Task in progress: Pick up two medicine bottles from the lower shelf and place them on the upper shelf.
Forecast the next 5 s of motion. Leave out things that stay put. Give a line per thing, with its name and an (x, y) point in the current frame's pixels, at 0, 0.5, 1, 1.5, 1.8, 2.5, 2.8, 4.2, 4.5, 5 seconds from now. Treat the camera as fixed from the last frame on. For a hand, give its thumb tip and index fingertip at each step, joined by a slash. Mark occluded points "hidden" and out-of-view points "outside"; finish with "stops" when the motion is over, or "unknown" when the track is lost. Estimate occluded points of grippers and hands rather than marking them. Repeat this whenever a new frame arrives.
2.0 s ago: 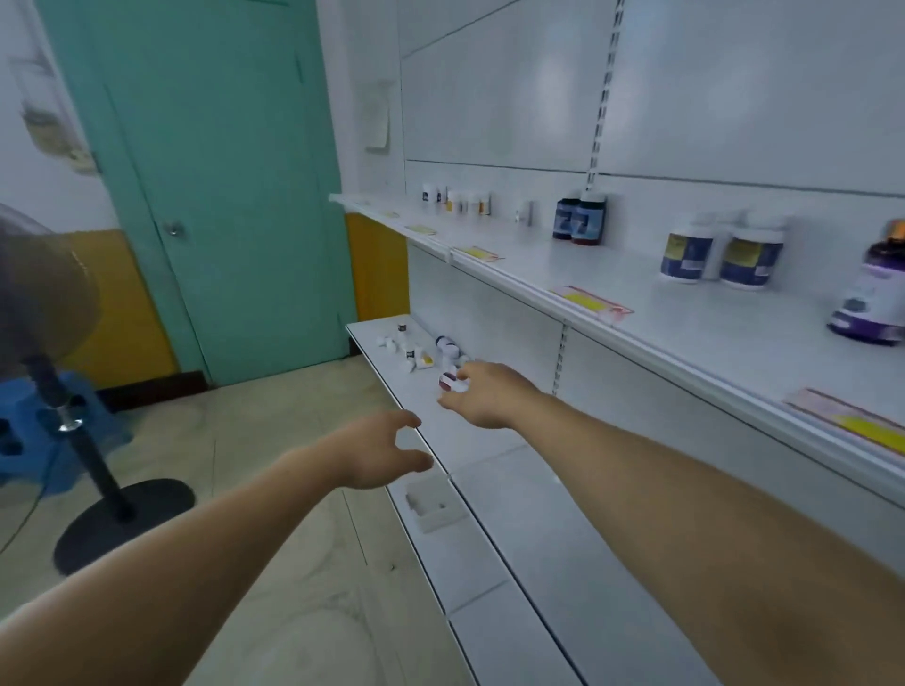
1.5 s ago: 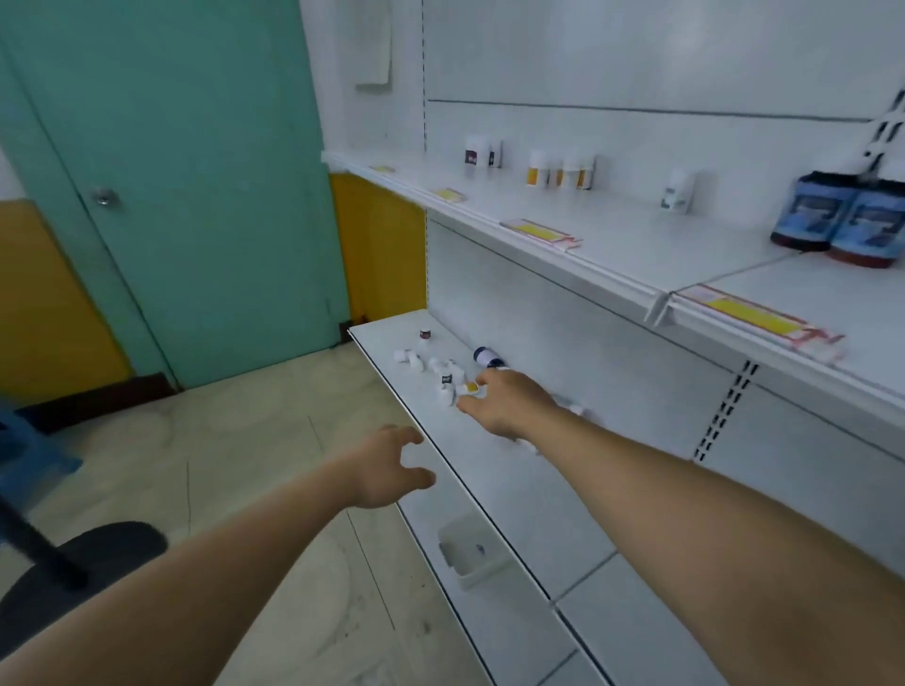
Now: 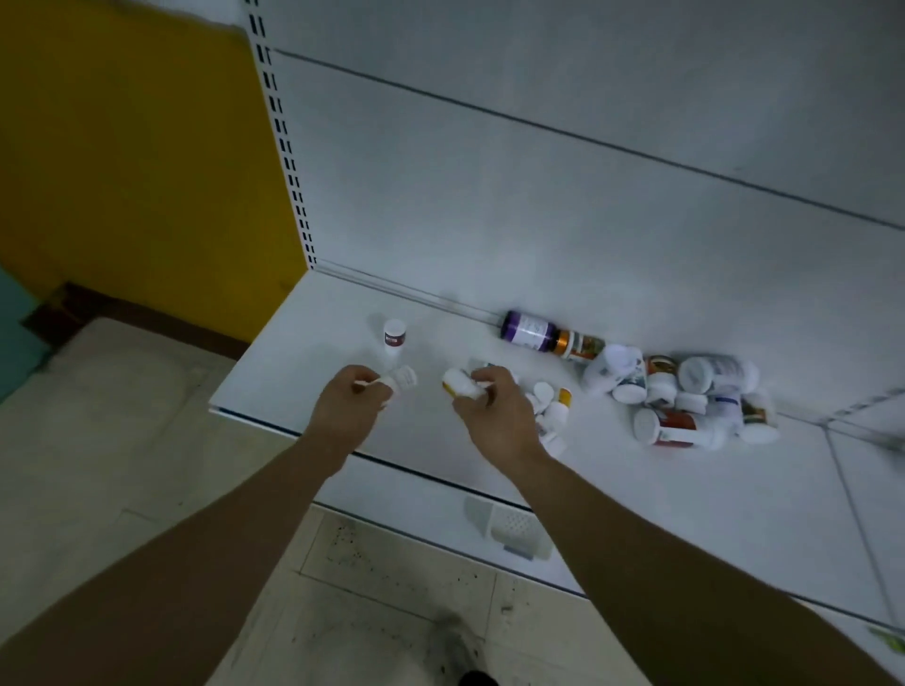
small white bottle with yellow label: (397, 379) (335, 294) hidden outside outside outside outside outside stops
small white bottle with yellow label: (461, 383) (523, 306) hidden outside outside outside outside outside outside outside
left hand: (399, 378)/(385, 382) (310, 203)/(340, 213) unknown
right hand: (459, 395)/(467, 377) (537, 237)/(529, 194) unknown

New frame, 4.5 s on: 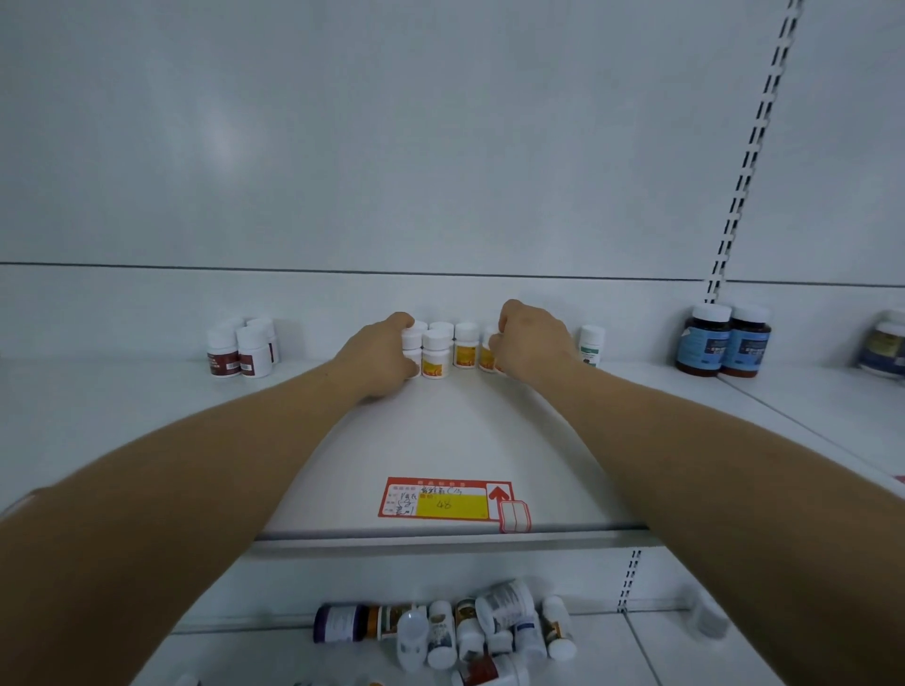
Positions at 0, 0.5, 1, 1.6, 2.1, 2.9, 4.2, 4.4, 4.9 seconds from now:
small white bottle with yellow label: (489, 349) (479, 355) (460, 352) stops
small white bottle with yellow label: outside outside outside outside outside outside (227, 632) (385, 451) (410, 387)
small white bottle with yellow label: outside outside outside outside outside outside (458, 571) (514, 413) (495, 375)
left hand: (414, 362)/(410, 320) (411, 363)/(410, 320) (419, 376)/(406, 325) (160, 636)/(173, 513) outside outside (247, 629)/(296, 537) (401, 472)/(422, 394) (413, 399)/(411, 360)
right hand: (498, 334)/(506, 328) (472, 362)/(487, 330) (449, 361)/(468, 324) (151, 481)/(195, 396) outside/(99, 660) outside (439, 529)/(408, 501) (496, 405)/(496, 353) (487, 381)/(491, 338)

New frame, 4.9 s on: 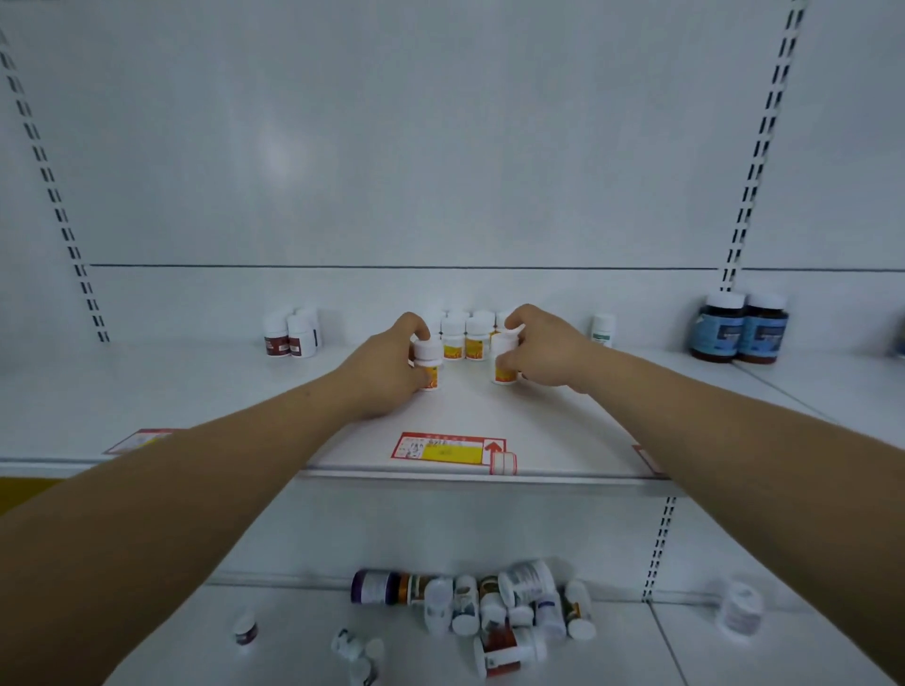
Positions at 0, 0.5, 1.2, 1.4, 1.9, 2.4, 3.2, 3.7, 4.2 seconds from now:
small white bottle with yellow label: (427, 364) (434, 345) (432, 348) stops
small white bottle with yellow label: (505, 356) (509, 338) (486, 349) (458, 348) stops
small white bottle with yellow label: (501, 322) (501, 322) (501, 327) (501, 328) (501, 331) (502, 348) (486, 348) (475, 349) (475, 349)
left hand: (429, 374)/(428, 341) (432, 356)/(434, 328) (429, 353)/(427, 325) (428, 350)/(428, 323) (439, 356)/(432, 310) (429, 353)/(427, 310) (407, 379)/(391, 334) outside/(113, 605) outside
right hand: (496, 361)/(503, 324) (508, 339)/(514, 315) (483, 349)/(493, 324) (456, 350)/(466, 325) (510, 338)/(511, 303) (508, 331)/(502, 324) (431, 338)/(447, 317) (53, 509)/(105, 426) outside/(341, 629)

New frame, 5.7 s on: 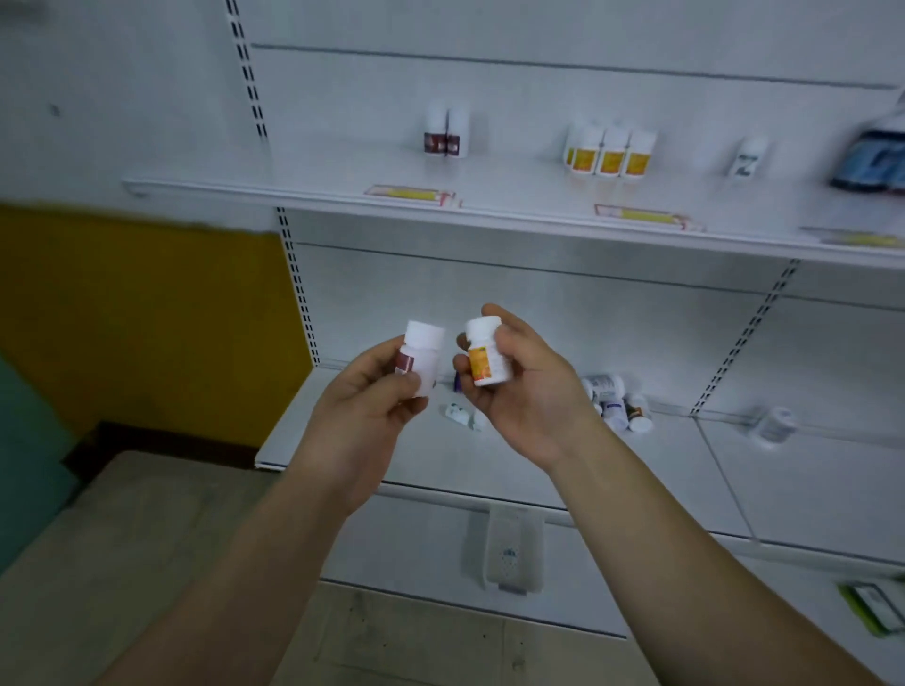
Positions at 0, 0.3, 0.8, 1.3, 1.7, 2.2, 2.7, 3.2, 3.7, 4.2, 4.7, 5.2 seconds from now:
small white bottle with maroon label: (417, 358) (379, 312) (444, 157) (497, 157) (452, 150) (434, 141) stops
small white bottle with yellow label: (486, 351) (481, 303) (604, 130) (597, 162) (593, 155) stops
small white bottle with green label: (457, 414) (457, 414) (457, 414) (457, 414) (457, 414) (457, 414) (457, 414) (457, 414) (457, 414) (457, 414) (455, 412) (437, 390)
left hand: (416, 375)/(423, 338) (399, 331)/(387, 278) (472, 192)/(464, 135) (499, 174)/(517, 126) (459, 163)/(457, 124) (435, 152)/(434, 116) (445, 151)/(427, 101) (399, 176)/(389, 156) (434, 423)/(416, 381) (402, 450)/(385, 424) (385, 407)/(379, 370) (391, 392)/(381, 394)
right hand: (487, 334)/(477, 308) (476, 275)/(454, 257) (607, 104)/(594, 78) (598, 153)/(596, 132) (595, 150)/(606, 128) (463, 172)/(485, 166) (464, 174)/(486, 167) (420, 145)/(439, 133) (418, 318)/(413, 268) (458, 399)/(475, 383) (452, 415)/(467, 401) (433, 387)/(433, 378)

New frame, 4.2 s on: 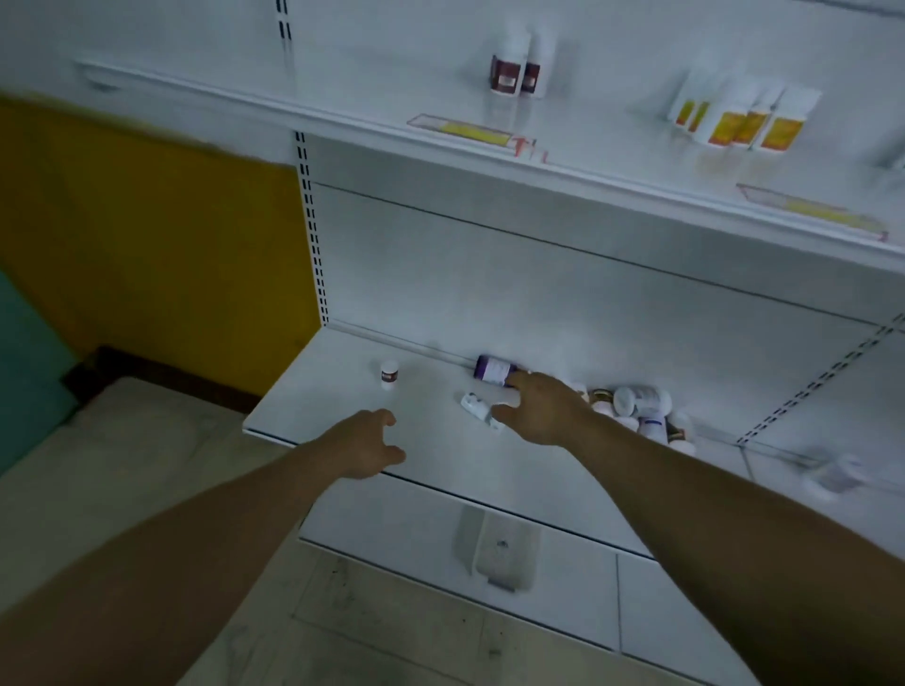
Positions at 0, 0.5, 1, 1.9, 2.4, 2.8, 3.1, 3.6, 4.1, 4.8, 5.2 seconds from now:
small white bottle with maroon label: (389, 373) (393, 376) (404, 373) (484, 147) (557, 88) (551, 79) (550, 76) (543, 69) stops
small white bottle with green label: (475, 406) (471, 403) (456, 380) (635, 154) (664, 116) (640, 125) (638, 127) (742, 118) outside outside outside
left hand: (408, 452)/(392, 415) (394, 387)/(393, 344) (403, 375)/(391, 376) (477, 181)/(515, 55) (559, 113)/(573, 37) (557, 97)/(558, 36) (548, 83)/(550, 36) (670, 121)/(659, 66) outside outside outside
right hand: (484, 404)/(505, 384) (469, 407)/(488, 394) (453, 377)/(454, 367) (668, 117)/(676, 38) (700, 71)/(687, 35) (653, 113)/(662, 65) (648, 114)/(662, 65) (754, 99)/(777, 55) outside outside outside

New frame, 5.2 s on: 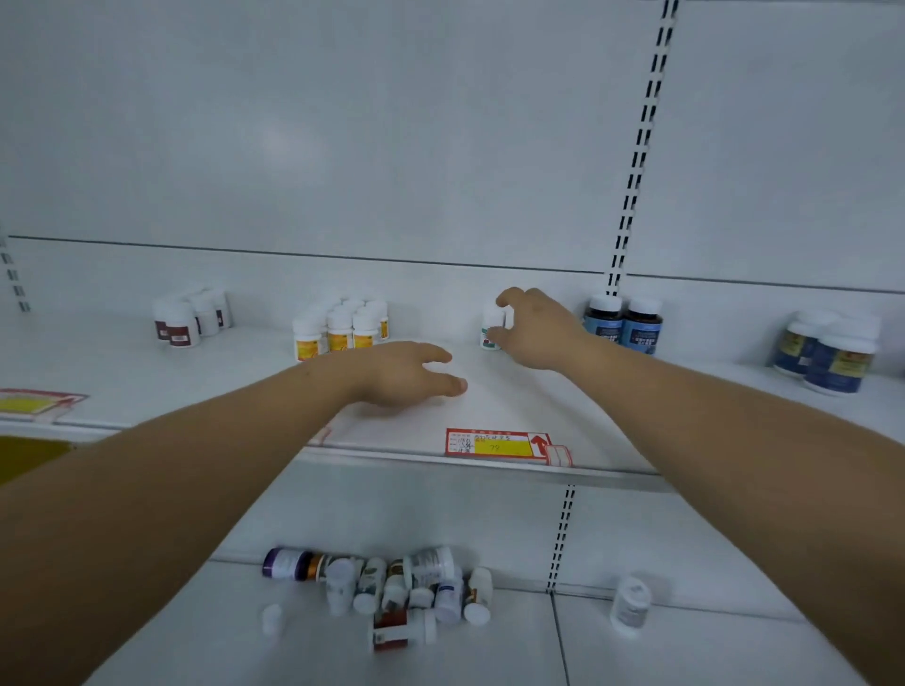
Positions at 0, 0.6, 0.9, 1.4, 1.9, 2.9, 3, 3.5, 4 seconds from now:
pale lavender-white medicine bottle: (339, 584) (339, 584) (339, 584) (350, 577) (326, 573) (183, 666) (255, 667) outside outside
large white bottle with barcode label: (428, 567) (428, 567) (428, 567) (423, 568) (434, 556) (426, 633) (496, 630) outside outside
left hand: (470, 378)/(452, 353) outside/(235, 629) outside/(281, 660) (343, 599)/(346, 544) (326, 579)/(320, 553) outside/(150, 630) outside/(229, 628) outside outside
right hand: (488, 327)/(499, 298) (217, 564)/(254, 481) (360, 636)/(383, 581) (425, 584)/(430, 544) (425, 573)/(441, 544) outside/(383, 600) outside/(457, 583) outside outside

